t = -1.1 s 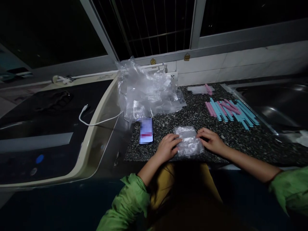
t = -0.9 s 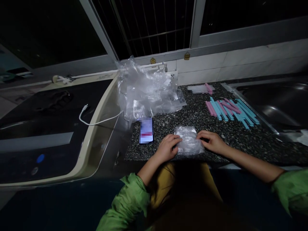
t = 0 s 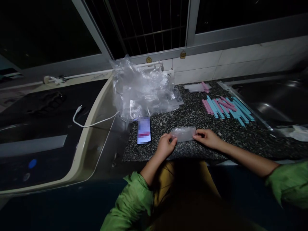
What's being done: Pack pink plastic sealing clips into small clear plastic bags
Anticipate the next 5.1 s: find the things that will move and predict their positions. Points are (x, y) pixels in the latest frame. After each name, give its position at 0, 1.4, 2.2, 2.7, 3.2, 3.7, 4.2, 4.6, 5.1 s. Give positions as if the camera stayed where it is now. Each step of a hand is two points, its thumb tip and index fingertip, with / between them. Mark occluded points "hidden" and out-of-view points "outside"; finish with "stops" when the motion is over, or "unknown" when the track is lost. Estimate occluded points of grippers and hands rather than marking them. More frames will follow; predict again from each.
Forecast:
small clear plastic bag: (183, 134) (182, 133) (175, 127) (175, 127) (176, 123) (181, 124) (184, 125) (184, 128) (179, 125)
left hand: (176, 139)/(175, 141) (187, 143)/(185, 138) (175, 117)/(174, 119) (172, 116)/(171, 119) (174, 119)/(173, 124) (177, 121)/(176, 128) (179, 122)/(177, 129) (183, 125)/(181, 130) (178, 121)/(178, 123)
right hand: (193, 137)/(195, 140) (193, 138)/(192, 139) (178, 123)/(180, 123) (179, 121)/(181, 123) (181, 119)/(182, 120) (184, 116)/(186, 117) (185, 113)/(187, 115) (183, 117)/(184, 120) (181, 119)/(185, 122)

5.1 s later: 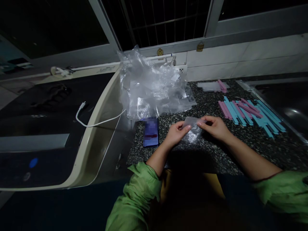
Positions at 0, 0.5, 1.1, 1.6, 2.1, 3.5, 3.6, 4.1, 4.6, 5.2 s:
small clear plastic bag: (193, 130) (190, 130) (187, 128) (185, 126) (190, 129) (187, 125) (187, 125) (186, 127) (187, 129) (185, 131)
pink plastic sealing clip: (249, 109) (249, 109) (249, 109) (249, 109) (249, 109) (226, 106) (213, 109) (194, 117) (191, 121) (189, 123)
left hand: (192, 125)/(190, 126) (182, 120)/(180, 118) (183, 120)/(183, 124) (181, 119)/(181, 121) (191, 125)/(190, 127) (187, 122)/(184, 126) (187, 122)/(184, 126) (187, 123)/(185, 123) (187, 125)/(186, 124) (190, 124)/(186, 124)
right hand: (196, 123)/(199, 126) (195, 124)/(198, 127) (189, 131)/(192, 133) (187, 136)/(191, 137) (194, 124)/(195, 125) (227, 110)/(229, 110) (217, 112)/(217, 112) (197, 119)/(196, 118) (194, 124)/(194, 122) (193, 126)/(191, 126)

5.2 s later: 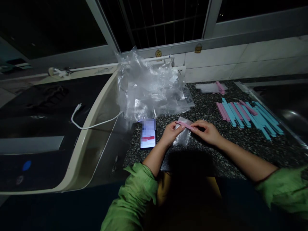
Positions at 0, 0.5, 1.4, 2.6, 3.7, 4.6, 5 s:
small clear plastic bag: (182, 133) (182, 134) (183, 136) (183, 137) (187, 138) (184, 137) (183, 136)
left hand: (187, 126)/(184, 126) (187, 125)/(183, 126) (187, 128)/(183, 125) (178, 119)/(179, 127) (181, 121)/(181, 130) (179, 119)/(180, 129) (178, 119)/(179, 128)
right hand: (190, 129)/(188, 128) (190, 128)/(188, 130) (192, 128)/(191, 126) (192, 128)/(189, 126) (192, 128)/(189, 126) (195, 126)/(191, 123) (199, 124)/(196, 121)

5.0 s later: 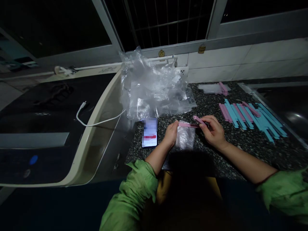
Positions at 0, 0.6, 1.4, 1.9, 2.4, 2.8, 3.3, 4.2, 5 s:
small clear plastic bag: (185, 136) (183, 135) (181, 133) (179, 132) (178, 133) (178, 132) (171, 133) (176, 134) (178, 134)
pink plastic sealing clip: (193, 124) (198, 124) (202, 122) (203, 121) (204, 121) (204, 121) (192, 124) (199, 123) (198, 126)
left hand: (180, 118)/(180, 128) (177, 117)/(178, 126) (173, 117)/(176, 125) (171, 115)/(174, 122) (170, 116)/(172, 123) (170, 115)/(173, 124) (162, 117)/(165, 127) (168, 118)/(170, 126) (171, 119)/(173, 126)
right hand: (201, 124)/(198, 121) (205, 123)/(204, 119) (209, 120)/(209, 117) (209, 121)/(210, 119) (209, 122)/(211, 120) (209, 122)/(211, 120) (196, 124)/(196, 122) (198, 125)/(200, 121) (195, 127)/(195, 126)

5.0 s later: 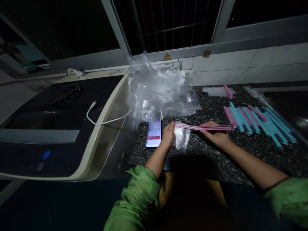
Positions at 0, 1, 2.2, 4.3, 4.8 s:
small clear plastic bag: (182, 136) (189, 133) (187, 131) (186, 133) (188, 134)
pink plastic sealing clip: (203, 128) (208, 124) (203, 128) (201, 129) (199, 129)
left hand: (175, 120)/(177, 127) (187, 130)/(184, 123) (185, 126)/(171, 113) (184, 126)/(183, 129) (186, 127)/(184, 132)
right hand: (199, 129)/(199, 128) (206, 123)/(205, 123) (200, 127)/(200, 127) (203, 129)/(203, 129) (202, 129)/(202, 128)

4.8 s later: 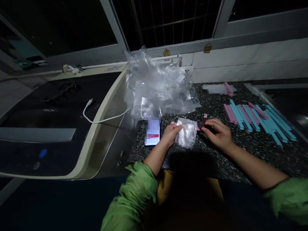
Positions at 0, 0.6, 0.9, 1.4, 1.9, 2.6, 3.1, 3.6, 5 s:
small clear plastic bag: (187, 132) (187, 133) (188, 133) (188, 134) (189, 135) (189, 135) (188, 135) (188, 134) (192, 137)
pink plastic sealing clip: (198, 127) (197, 125) (194, 124) (191, 125) (190, 125) (189, 125) (189, 126) (188, 126) (196, 129)
left hand: (185, 125)/(183, 130) (186, 126)/(183, 131) (186, 126)/(184, 130) (187, 126)/(185, 130) (188, 127)/(186, 130) (190, 129)/(186, 131) (191, 128)/(187, 130) (190, 129)/(187, 128) (192, 130)/(190, 133)
right hand: (202, 127)/(202, 126) (201, 129)/(198, 127) (199, 130)/(197, 127) (199, 130)/(197, 128) (198, 130)/(196, 127) (198, 130)/(195, 127) (197, 130)/(194, 127) (197, 130)/(193, 127) (197, 132)/(197, 132)

